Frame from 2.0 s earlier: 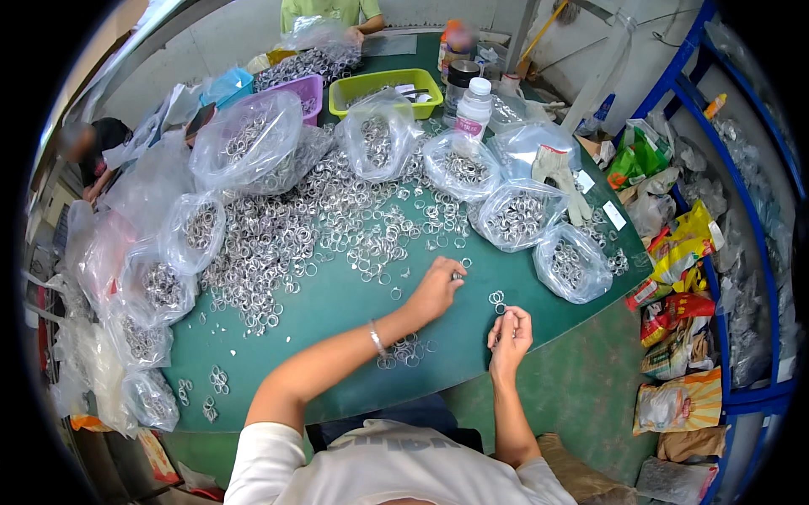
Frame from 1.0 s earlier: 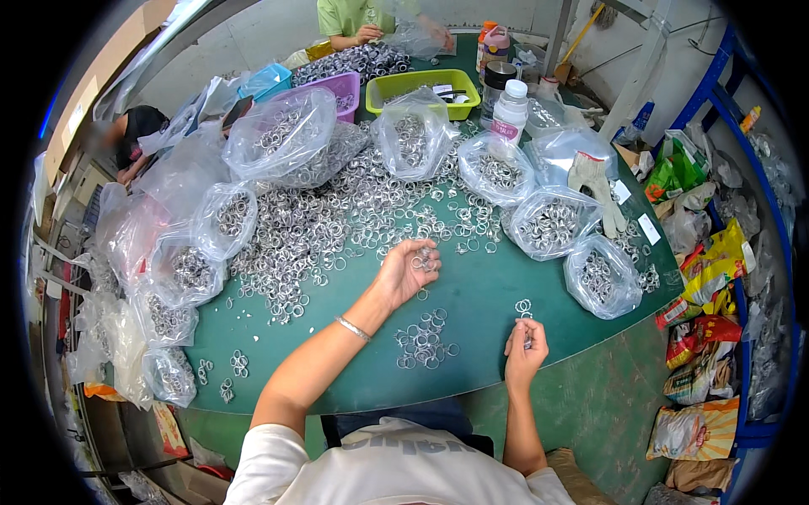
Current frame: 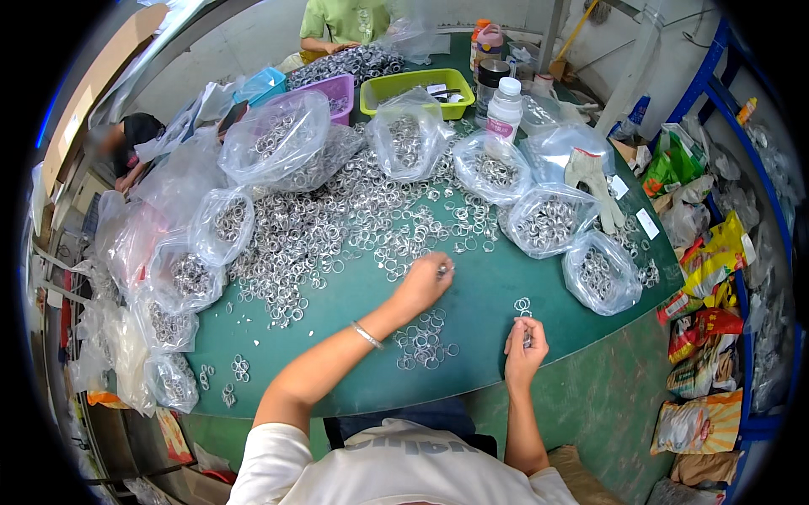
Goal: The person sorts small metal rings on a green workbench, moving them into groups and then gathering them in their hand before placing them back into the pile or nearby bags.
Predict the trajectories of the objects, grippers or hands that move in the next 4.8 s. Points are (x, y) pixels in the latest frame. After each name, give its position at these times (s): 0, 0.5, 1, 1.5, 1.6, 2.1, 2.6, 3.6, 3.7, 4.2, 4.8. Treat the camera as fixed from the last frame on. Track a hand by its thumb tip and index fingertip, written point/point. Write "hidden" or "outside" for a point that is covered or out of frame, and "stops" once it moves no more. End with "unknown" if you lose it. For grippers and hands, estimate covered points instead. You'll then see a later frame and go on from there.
small bunch of silver rings: (527, 338) (528, 338) (528, 338) (495, 326) (491, 326) (476, 322) hidden hidden hidden (463, 339) (464, 353)
few silver rings: (442, 270) (470, 274) stops
silver ring: hidden hidden (456, 256) (471, 303) (467, 308) (453, 308) (440, 305) (440, 307) (438, 310) (434, 325) (434, 341)
left hand: (452, 275)/(450, 269) (465, 269)/(467, 257) (453, 250)/(457, 249) (461, 302)/(467, 296) (457, 307)/(463, 301) (444, 311)/(448, 304) (435, 309)/(439, 302) (430, 318)/(432, 304) (430, 319)/(431, 305) (436, 337)/(439, 313) (431, 358)/(439, 332)

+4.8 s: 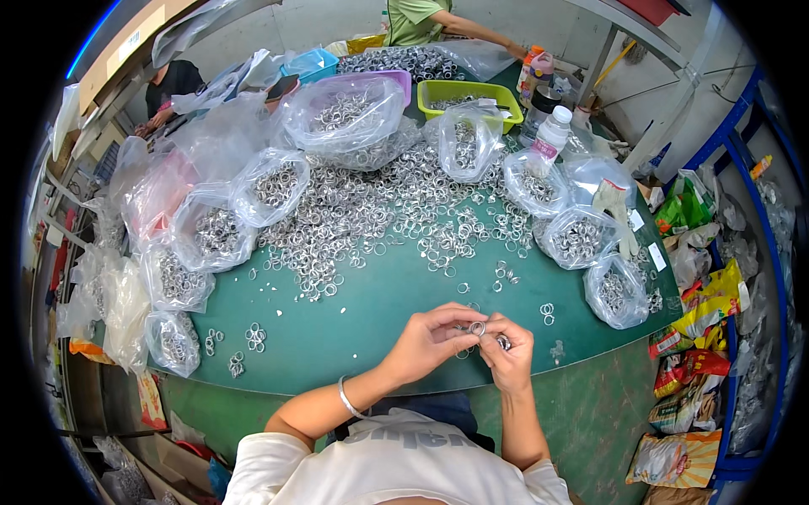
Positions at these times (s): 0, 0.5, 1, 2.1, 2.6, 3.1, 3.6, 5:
small bunch of silver rings: (503, 342) (502, 349) (504, 355) (483, 372) (487, 380) (486, 376) (499, 367) (495, 352)
silver ring: (478, 328) (476, 339) (477, 349) (471, 352) (474, 354) (471, 351) (468, 359) (467, 340)
left hand: (474, 344)/(484, 320) (474, 353)/(484, 330) (472, 362)/(484, 338) (468, 365)/(478, 341) (470, 364)/(481, 343) (467, 364)/(474, 340) (464, 372)/(475, 348) (462, 350)/(473, 327)
right hand: (477, 335)/(476, 331) (482, 345)/(481, 345) (482, 350)/(477, 349) (483, 350)/(473, 346) (484, 354)/(477, 355) (479, 349)/(473, 354) (470, 358)/(473, 360) (467, 342)/(471, 339)

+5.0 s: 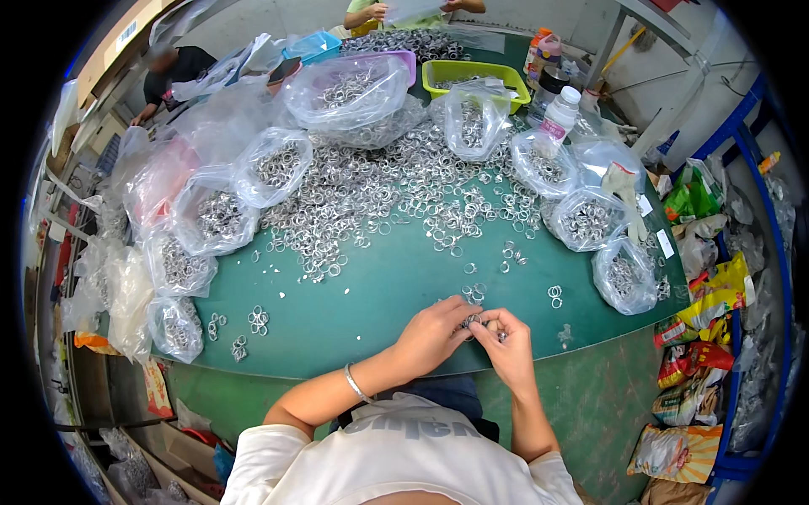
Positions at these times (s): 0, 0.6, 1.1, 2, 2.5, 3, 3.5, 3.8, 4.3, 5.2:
small bunch of silver rings: (501, 335) (527, 299) (525, 293) (508, 321) (525, 313) (519, 317) (467, 326) (457, 329) (450, 339) hidden
silver ring: (473, 322) (516, 280) hidden hidden hidden hidden hidden hidden hidden hidden
silver ring: hidden hidden hidden hidden hidden hidden hidden (489, 326) (476, 316) (261, 343)
left hand: (467, 333)/(479, 308) (461, 303)/(468, 276) (460, 273)/(469, 262) (401, 293)/(416, 281) (457, 315)/(471, 297) (476, 328)/(486, 310) (453, 302)/(480, 306) (448, 304)/(476, 306) (450, 311)/(472, 311) (272, 345)/(260, 334)
right hand: (472, 325)/(476, 321) (506, 285)/(514, 276) (525, 268)/(514, 264) (506, 294)/(498, 288) (540, 293)/(530, 287) (535, 305)/(526, 290) (481, 327)/(473, 308) (476, 329)/(478, 311) (481, 314)/(476, 315) (442, 326)/(437, 321)

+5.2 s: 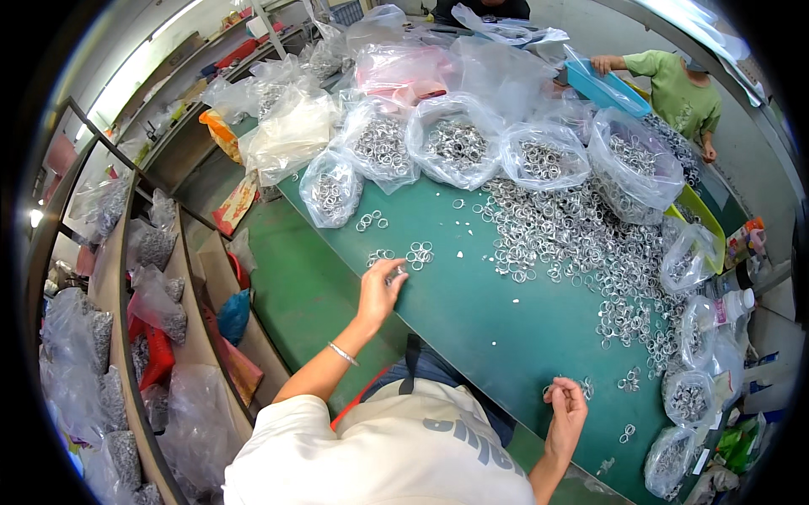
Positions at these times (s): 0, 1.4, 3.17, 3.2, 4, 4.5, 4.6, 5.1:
handful of silver rings: (575, 390) (575, 390) (511, 391) (506, 393) (439, 391) (482, 337) (528, 271) (640, 151)
left hand: (407, 279)/(406, 262) (482, 283)/(498, 282) (501, 379)/(517, 407) (498, 377)/(515, 405) (454, 374)/(460, 396) (495, 310)/(509, 330) (534, 243)/(555, 258) (642, 142)/(643, 140)
right hand: (556, 387)/(554, 380) (586, 401)/(600, 395) (496, 404)/(510, 380) (492, 407)/(505, 383) (530, 386)/(528, 379) (536, 379)/(534, 373) stops

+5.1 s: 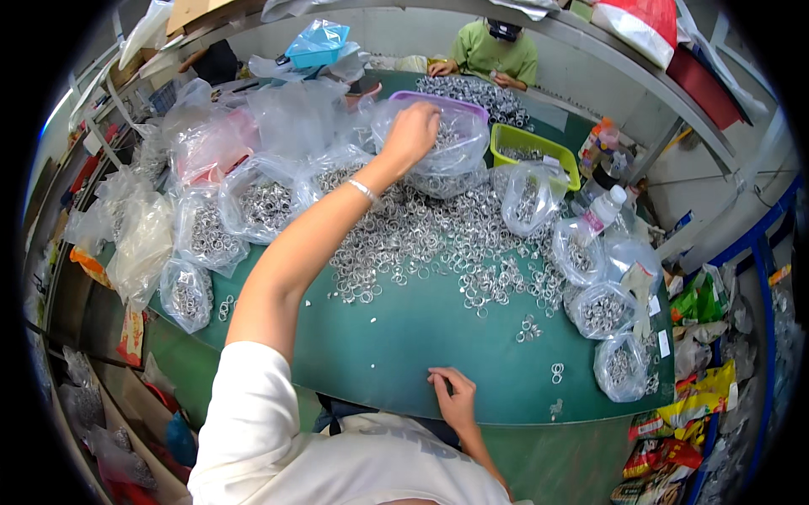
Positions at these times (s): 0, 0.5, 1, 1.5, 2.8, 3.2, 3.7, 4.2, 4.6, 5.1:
cluster of silver rings: (487, 285) (491, 291) (440, 302) (458, 316) (501, 273) hidden hidden hidden hidden hidden
left hand: (436, 120)/(437, 117) (425, 277)/(426, 247) (409, 305)/(417, 292) (420, 325)/(429, 305) (392, 302)/(402, 286) (403, 319)/(412, 299) (383, 285)/(387, 267) (385, 297)/(394, 279) (436, 320)/(438, 312) (440, 362)/(448, 354)
right hand: (435, 376)/(432, 372) (481, 286)/(513, 266) (442, 306)/(444, 286) (451, 334)/(464, 303) (505, 271)/(506, 260) (457, 332)/(461, 311) (506, 285)/(505, 272) (456, 318)/(460, 302) (462, 339)/(466, 328) (483, 301)/(485, 288)

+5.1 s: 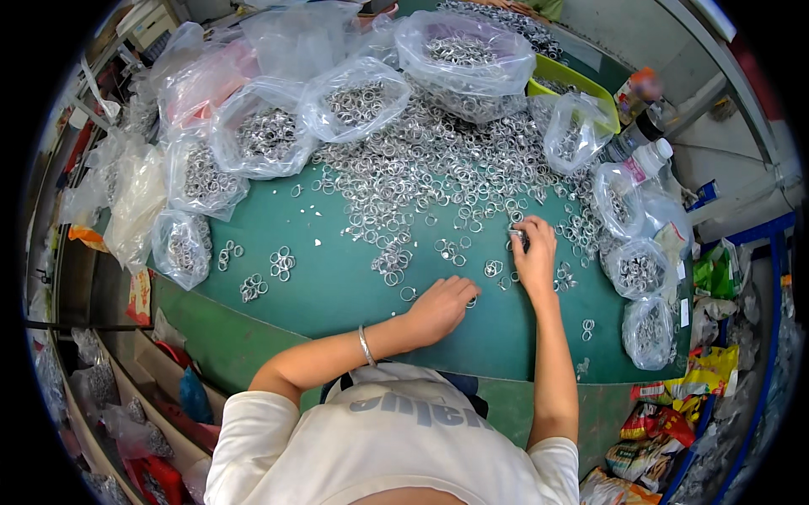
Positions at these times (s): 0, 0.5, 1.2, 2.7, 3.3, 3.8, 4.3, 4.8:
left hand: (465, 308)/(474, 299) (446, 336)/(469, 323) (393, 281)/(391, 251) (377, 267)/(384, 254) (382, 263)/(383, 253) (380, 267)/(385, 260) (401, 257)/(407, 251) (405, 275)/(408, 266)
right hand: (512, 240)/(515, 227) (497, 246)/(497, 231) (451, 292)/(448, 279) (438, 265)/(440, 260) (447, 244)/(449, 237) (444, 227)/(444, 221) (442, 224)/(441, 212) (446, 278)/(448, 272)

